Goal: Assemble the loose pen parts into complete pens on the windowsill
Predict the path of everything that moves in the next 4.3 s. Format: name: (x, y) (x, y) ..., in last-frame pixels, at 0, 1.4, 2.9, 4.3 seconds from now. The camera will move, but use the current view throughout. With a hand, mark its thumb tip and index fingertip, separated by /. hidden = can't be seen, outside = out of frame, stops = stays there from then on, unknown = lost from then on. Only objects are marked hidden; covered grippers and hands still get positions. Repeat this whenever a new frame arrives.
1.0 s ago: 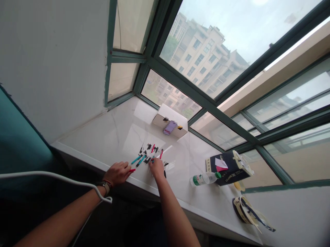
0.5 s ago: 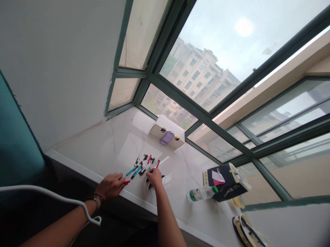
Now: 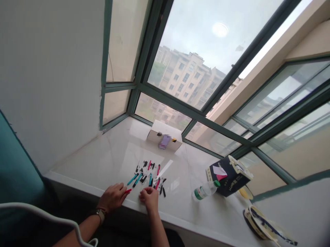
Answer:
red pen barrel: (126, 192) (127, 189) (127, 191) (123, 170)
left hand: (128, 191)/(126, 192) (127, 192)/(123, 194) (127, 192)/(123, 194) (125, 168)/(131, 171)
right hand: (142, 189)/(144, 190) (133, 189)/(134, 187) (150, 191)/(148, 191) (160, 194)/(159, 196)

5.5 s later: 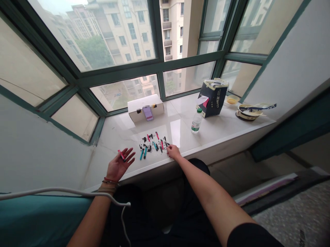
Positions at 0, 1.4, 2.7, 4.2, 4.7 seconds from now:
red pen barrel: (122, 156) (128, 152) (130, 147) (144, 155) (142, 153)
left hand: (121, 151)/(127, 149) (130, 151)/(129, 144) (132, 147)/(132, 145) (140, 155)/(138, 151) (143, 156)/(142, 156)
right hand: (167, 148)/(167, 150) (167, 149)/(167, 150) (167, 148)/(166, 150) (149, 151)/(144, 159) (152, 149)/(145, 156)

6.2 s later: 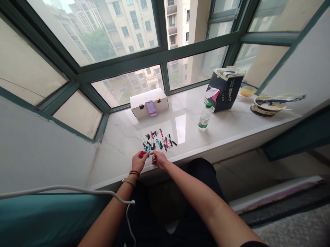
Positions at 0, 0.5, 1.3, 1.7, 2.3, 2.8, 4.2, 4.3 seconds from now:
red pen barrel: (142, 154) (146, 158) (148, 156) (149, 156) (148, 157) (149, 157) stops
right hand: (154, 148)/(151, 153) (150, 153)/(151, 154) (148, 151)/(150, 153) (146, 152)/(148, 154) (144, 153)/(147, 155) (156, 147)/(154, 145) (152, 157)/(152, 151) (152, 157)/(152, 152)

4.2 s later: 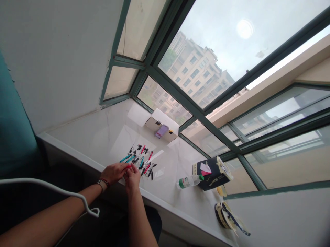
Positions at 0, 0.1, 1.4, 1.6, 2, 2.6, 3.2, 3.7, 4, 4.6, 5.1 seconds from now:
thin pen refill: (130, 166) (131, 165) (130, 165) (134, 167) (148, 175) (150, 174) hidden hidden hidden hidden hidden
right hand: (128, 169)/(131, 163) (127, 169)/(131, 163) (129, 166)/(132, 162) (136, 169)/(136, 167) (149, 176)/(149, 174) (150, 176)/(149, 175) (148, 177)/(147, 177) (146, 178)/(146, 177) (143, 176)/(143, 175) (146, 178)/(146, 175) (144, 174)/(144, 174)

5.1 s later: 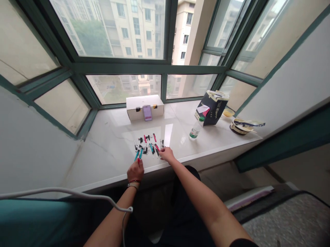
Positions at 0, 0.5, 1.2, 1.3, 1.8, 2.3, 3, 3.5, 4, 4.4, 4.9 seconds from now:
right hand: (159, 154)/(159, 154) (139, 157)/(138, 158) (165, 146)/(165, 149) (167, 149)/(166, 149) (165, 152)/(164, 151) (165, 151)/(164, 151) (153, 147)/(153, 148) (140, 149)/(141, 149) stops

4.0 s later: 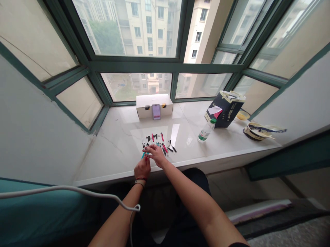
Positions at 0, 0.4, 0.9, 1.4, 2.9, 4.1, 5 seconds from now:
red pen barrel: (146, 158) (146, 158) (146, 159) (146, 159) (147, 160) (148, 159) (153, 184)
black pen part: (174, 149) (174, 149) (174, 149) (174, 149) (170, 148) (146, 143) (154, 182)
left hand: (148, 159)/(147, 157) (148, 159)/(147, 157) (148, 159)/(147, 156) (148, 159)/(147, 156) (148, 159)/(148, 159) (149, 158)/(150, 158) (155, 184)/(156, 186)
right hand: (147, 148)/(148, 149) (148, 147)/(149, 148) (147, 148)/(149, 149) (146, 150)/(148, 150) (172, 150)/(173, 150) (149, 144)/(147, 145) (164, 179)/(159, 178)

